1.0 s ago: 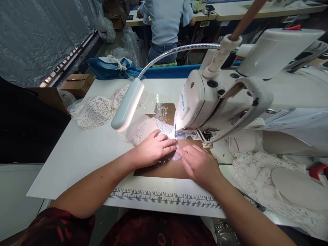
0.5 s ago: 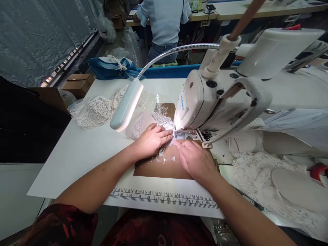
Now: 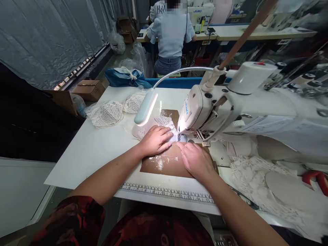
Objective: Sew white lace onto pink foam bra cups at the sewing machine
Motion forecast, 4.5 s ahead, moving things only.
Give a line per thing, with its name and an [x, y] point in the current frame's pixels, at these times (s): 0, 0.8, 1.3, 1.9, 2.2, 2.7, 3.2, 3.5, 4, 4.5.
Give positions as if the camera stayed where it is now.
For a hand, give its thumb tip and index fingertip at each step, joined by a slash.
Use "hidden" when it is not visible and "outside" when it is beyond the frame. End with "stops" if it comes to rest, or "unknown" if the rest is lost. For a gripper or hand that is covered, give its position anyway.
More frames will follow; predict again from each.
pink foam bra cup with white lace: [158, 129] [160, 156] [159, 159] [159, 167] [160, 169] [160, 173] [163, 174] [167, 172] [160, 175] [166, 179]
small black thread snips: [249, 202] [222, 189] [236, 183] [175, 152] [176, 154] [175, 157] [178, 157] [186, 157] [181, 158] [175, 159]
left hand: [172, 144]/[173, 136] [162, 146]/[163, 131] [163, 148]/[162, 144] [170, 154]/[172, 153] [171, 156]/[171, 156] [173, 161]/[162, 162] [164, 157]/[168, 150] [152, 163]/[148, 166] [167, 161]/[166, 158] [175, 160]/[168, 166]
right hand: [184, 151]/[176, 143] [234, 195]/[218, 181] [241, 189]/[232, 180] [174, 153]/[168, 145] [172, 156]/[169, 152] [172, 157]/[170, 155] [172, 158]/[171, 159] [180, 160]/[180, 160] [180, 159]/[176, 155] [176, 160]/[171, 158]

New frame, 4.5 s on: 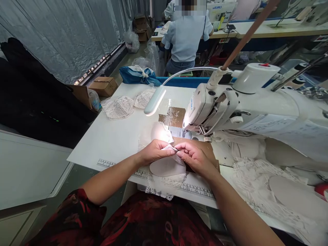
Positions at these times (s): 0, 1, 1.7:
pink foam bra cup with white lace: [167, 167] [172, 165] [184, 173]
pink foam bra cup with white lace: [158, 133] [161, 132] [154, 158]
small black thread snips: [177, 150] [187, 154] [188, 152]
left hand: [178, 151]/[171, 157] [161, 126]/[165, 116] [172, 150]/[172, 144]

